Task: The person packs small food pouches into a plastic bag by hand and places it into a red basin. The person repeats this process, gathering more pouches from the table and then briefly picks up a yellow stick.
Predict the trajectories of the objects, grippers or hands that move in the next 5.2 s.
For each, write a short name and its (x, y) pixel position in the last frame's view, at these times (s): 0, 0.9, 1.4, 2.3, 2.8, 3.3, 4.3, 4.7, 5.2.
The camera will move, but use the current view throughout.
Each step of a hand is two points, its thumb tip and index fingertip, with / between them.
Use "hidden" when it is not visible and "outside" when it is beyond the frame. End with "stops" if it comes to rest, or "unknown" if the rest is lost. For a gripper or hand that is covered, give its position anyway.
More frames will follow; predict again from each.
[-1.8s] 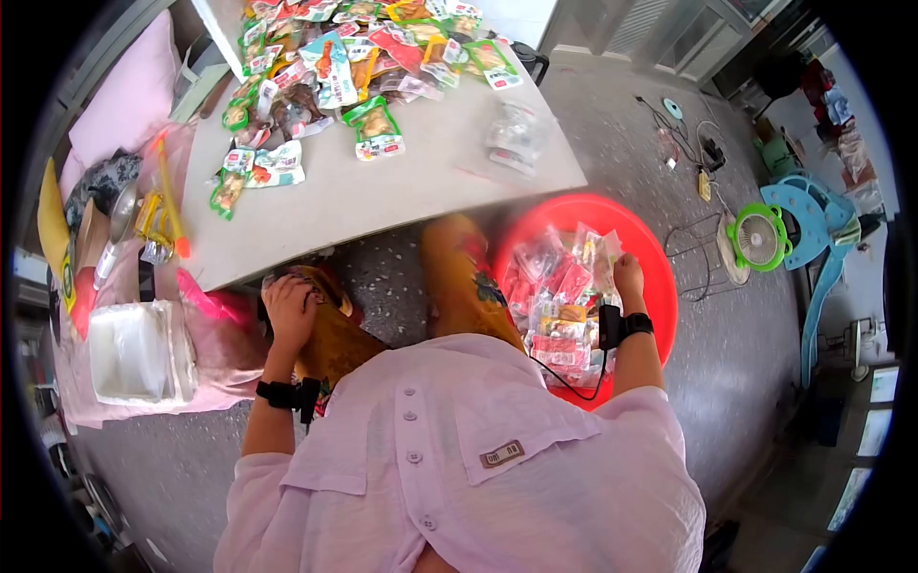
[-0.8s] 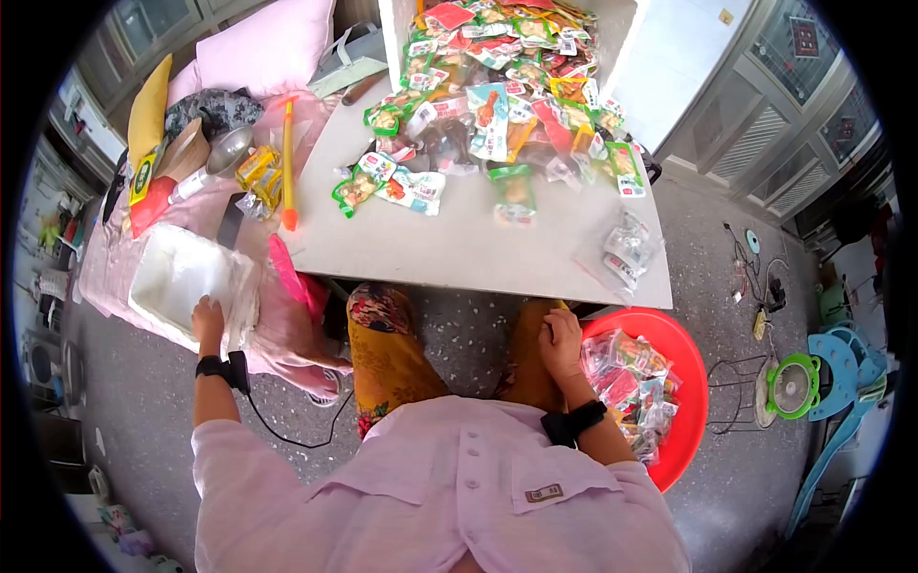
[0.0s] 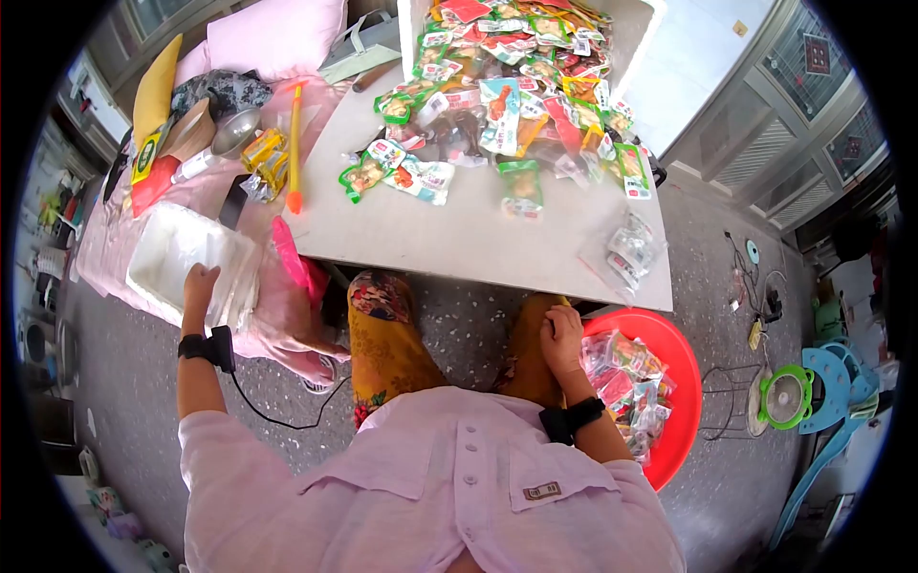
clear plastic bag: (194, 258) (403, 227) (397, 224) (388, 226) (391, 228) (405, 229) (433, 227) (438, 214) (457, 225)
light blue snack pouch: (420, 178) (420, 178) (420, 178) (412, 178) (505, 214) (507, 250) (439, 222) (431, 210) (420, 197)
left hand: (216, 269)/(205, 278) (444, 244)/(434, 243) (435, 243)/(435, 235) (440, 254)/(435, 251) (447, 247)/(440, 249) (453, 245)/(448, 246) (478, 261)/(475, 262) (480, 245)/(470, 244) (497, 144)/(488, 133)
right hand: (549, 321)/(550, 314) (472, 248)/(473, 240) (452, 232)/(459, 217) (443, 178)/(447, 176) (558, 224)/(558, 227) (558, 253)/(558, 257) (498, 234)/(500, 240) (510, 232)/(506, 230) (527, 242)/(528, 234)

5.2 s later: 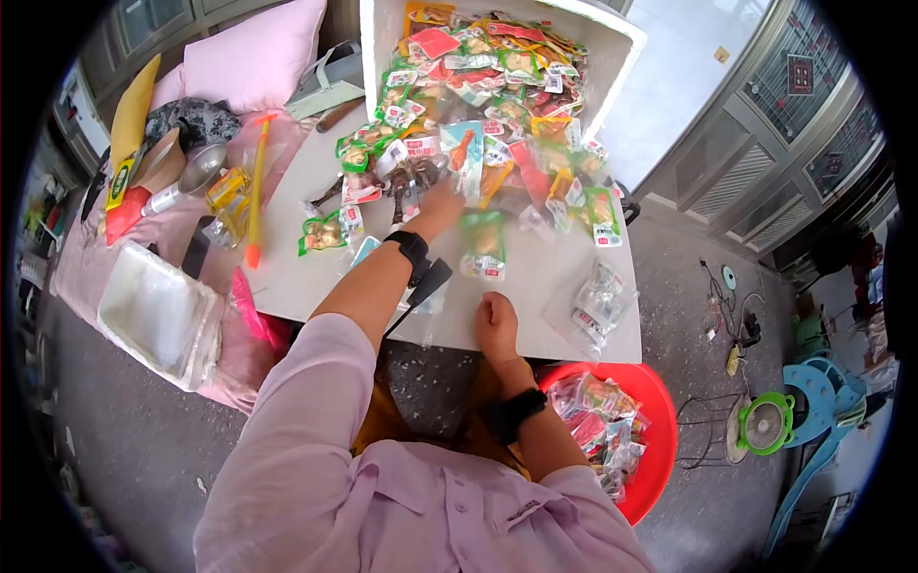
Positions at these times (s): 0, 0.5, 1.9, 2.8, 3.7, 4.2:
clear plastic bag: (416, 301) (416, 301) (416, 301) (387, 299) (388, 292) (383, 290)
light blue snack pouch: (367, 254) (367, 254) (367, 254) (382, 282) (380, 276) (377, 274)
light blue snack pouch: (462, 158) (462, 165) (479, 305) (465, 315) (380, 302) (369, 298)
left hand: (458, 196)/(449, 183) (469, 184)/(461, 182) (476, 328)/(474, 321) (429, 324)/(424, 323) (435, 337)/(431, 335) (430, 345)/(429, 337)
right hand: (485, 305)/(486, 297) (485, 306)/(486, 298) (518, 333)/(515, 321) (501, 332)/(500, 322) (443, 310)/(437, 308) (436, 316)/(430, 313)

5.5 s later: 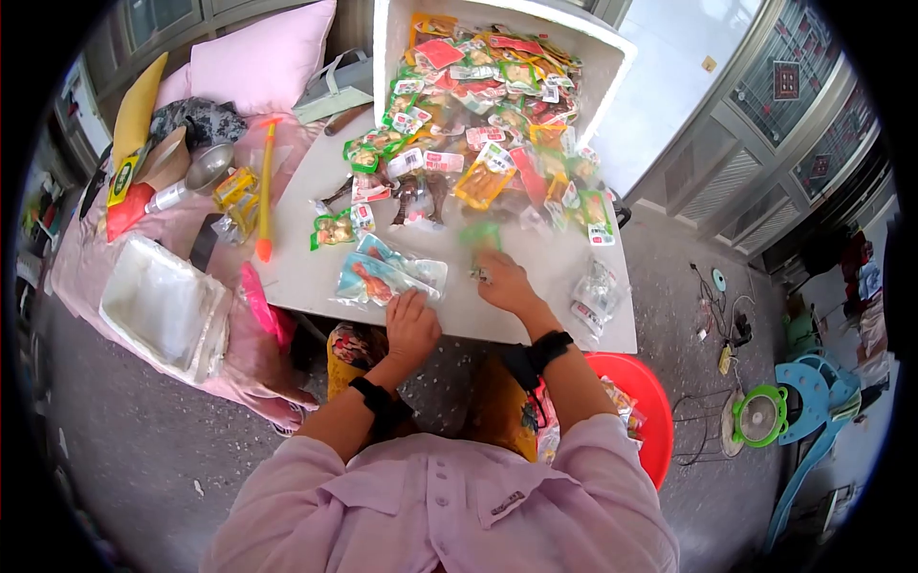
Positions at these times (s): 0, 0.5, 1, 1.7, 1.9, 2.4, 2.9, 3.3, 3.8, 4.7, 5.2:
clear plastic bag: (390, 275) (390, 275) (391, 276) (332, 256) (317, 253) (314, 262) stops
light blue snack pouch: (397, 264) (397, 262) (399, 262) (338, 244) (321, 242) stops
light blue snack pouch: (374, 284) (374, 281) (375, 284) (315, 261) (302, 259) (304, 269) stops
yellow snack pouch: (558, 192) (559, 191) (553, 235) (542, 258) stops
clear plastic bag: hidden hidden hidden hidden hidden hidden (166, 300) (257, 249) (421, 270) (402, 291) (401, 290)
clear pouch of dark meat: hidden hidden (531, 255) (513, 279) stops
left hand: (432, 319)/(430, 316) (433, 320)/(431, 316) (434, 321)/(430, 317) (353, 302)/(352, 296) (332, 298)/(331, 288) (190, 319)/(180, 308) (179, 312)/(179, 318) (286, 293)/(286, 288) (438, 323)/(433, 324) (442, 318)/(441, 325) (439, 319)/(433, 312)
right hand: (485, 282)/(480, 260) (540, 227)/(543, 214) (534, 276)/(534, 271) (517, 307)/(516, 297) (514, 311)/(513, 299) (514, 313)/(515, 298) (512, 313)/(514, 297) (510, 316)/(513, 296) (443, 309)/(445, 304) (455, 310)/(451, 313) (449, 309)/(445, 312)

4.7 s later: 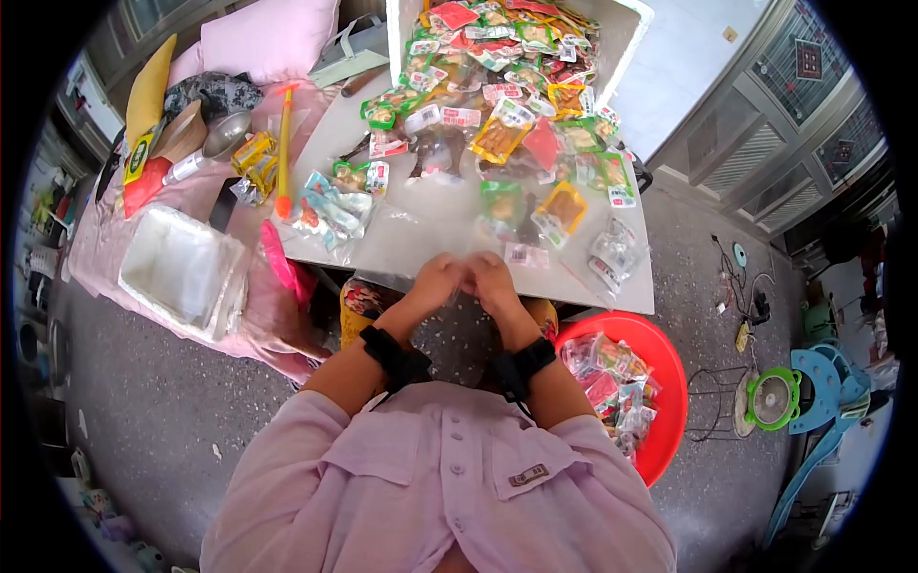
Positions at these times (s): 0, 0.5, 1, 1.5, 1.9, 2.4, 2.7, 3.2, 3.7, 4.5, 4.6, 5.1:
clear plastic bag: (419, 241) (418, 240) (419, 235) (432, 242) (438, 247) (442, 239) (446, 236) (447, 231) (466, 238) stops
clear pouch of dark meat: (526, 236) (526, 236) (525, 236) (547, 219) (555, 267) (536, 272) (487, 250) (454, 229) stops
clear pouch of dark meat: (426, 142) (426, 142) (426, 142) (426, 142) (426, 142) (426, 142) (426, 142) (426, 142) (426, 142) (480, 233) (493, 268) (554, 282)
left hand: (458, 268)/(458, 275) (455, 267)/(449, 261) (454, 255)/(452, 249) (476, 270)/(471, 268) (479, 266)/(474, 265) (490, 264)/(485, 264) (489, 269)/(484, 268) (491, 264)/(487, 264) (428, 185)/(425, 168) (436, 221)/(445, 215) (449, 244)/(460, 239) (490, 277)/(481, 265)
right hand: (471, 258)/(467, 262) (465, 258)/(461, 261) (530, 258)/(529, 242) (564, 232)/(562, 226) (584, 278)/(580, 277) (567, 278)/(559, 275) (523, 257)/(515, 257) (498, 248)/(495, 255) (510, 252)/(511, 250) (551, 242)/(541, 240) (545, 259)/(536, 254) (587, 291)/(584, 287)

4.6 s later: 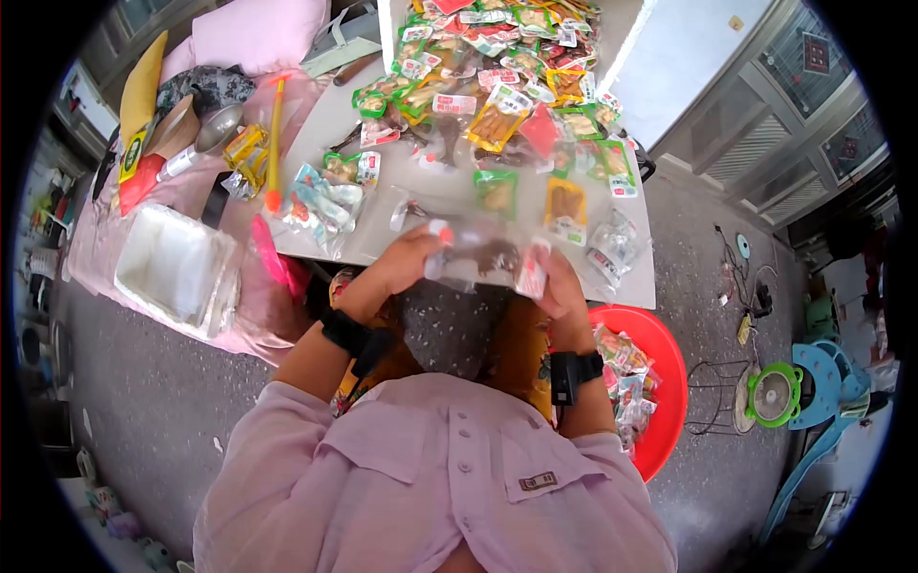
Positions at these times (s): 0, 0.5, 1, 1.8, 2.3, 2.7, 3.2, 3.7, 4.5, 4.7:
clear plastic bag: (445, 229) (444, 233) (449, 234) (425, 237) (434, 232) (434, 232) (434, 232) (435, 242) stops
clear pouch of dark meat: (438, 218) (446, 225) (446, 224) (440, 224) (454, 234) (454, 234) (454, 234) (433, 225) stops
clear pouch of dark meat: (486, 262) (550, 279) (521, 279) (424, 244) (423, 239) (423, 239) (423, 239) (421, 248) stops
clear pouch of dark meat: (449, 130) (449, 130) (449, 130) (449, 130) (449, 130) (452, 132) (497, 184) (530, 237) (504, 291) (498, 280)
left hand: (440, 238)/(452, 232) (484, 272)/(474, 259) (474, 260)/(469, 260) (473, 266)/(469, 261) (445, 188)/(438, 181) (441, 157)/(435, 159) (480, 225)/(474, 208) (482, 276)/(481, 258) (478, 268)/(472, 265) (473, 269)/(468, 267)
right hand: (541, 253)/(531, 248) (586, 286)/(582, 281) (553, 275)/(547, 271) (490, 251)/(487, 253) (509, 258)/(510, 251) (506, 261)/(505, 254) (522, 245)/(516, 240) (549, 266)/(547, 253) (538, 293)/(525, 300) (528, 280)/(517, 288)

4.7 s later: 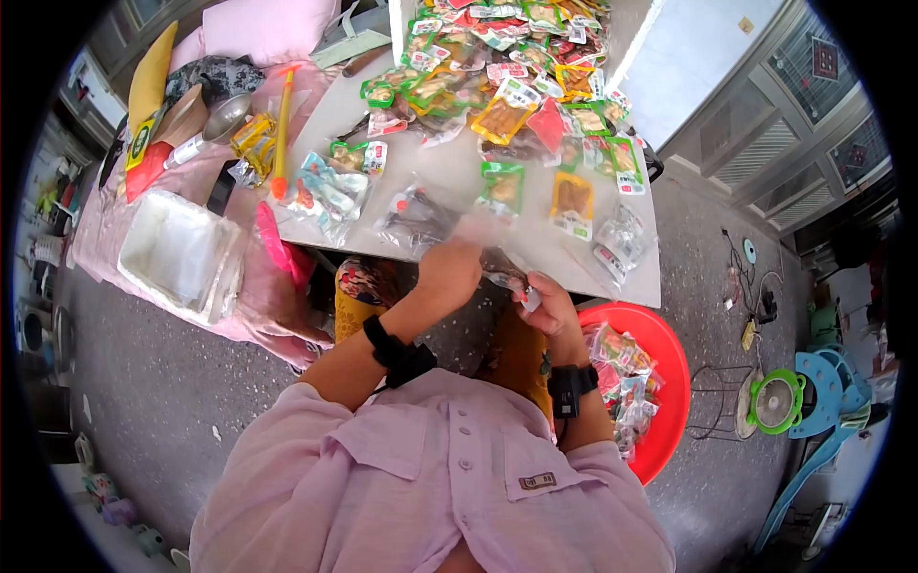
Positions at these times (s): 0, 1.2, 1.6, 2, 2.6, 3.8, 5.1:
clear plastic bag: (433, 225) (428, 222) (425, 223) (432, 223) (447, 221) (501, 325) (584, 374)
clear pouch of dark meat: (502, 271) (423, 217) (420, 214) (422, 213) hidden hidden hidden
left hand: (477, 259)/(471, 256) (469, 268)/(464, 267) (460, 283)/(463, 264) (441, 283)/(463, 260) (422, 194)/(438, 185) (484, 280)/(506, 252) (406, 311)/(410, 301)
right hand: (532, 272)/(521, 280) (465, 250)/(461, 232) (478, 250)/(474, 244) (511, 256)/(509, 251) (515, 235)/(533, 203) (525, 309)/(532, 298) (597, 405)/(596, 407)

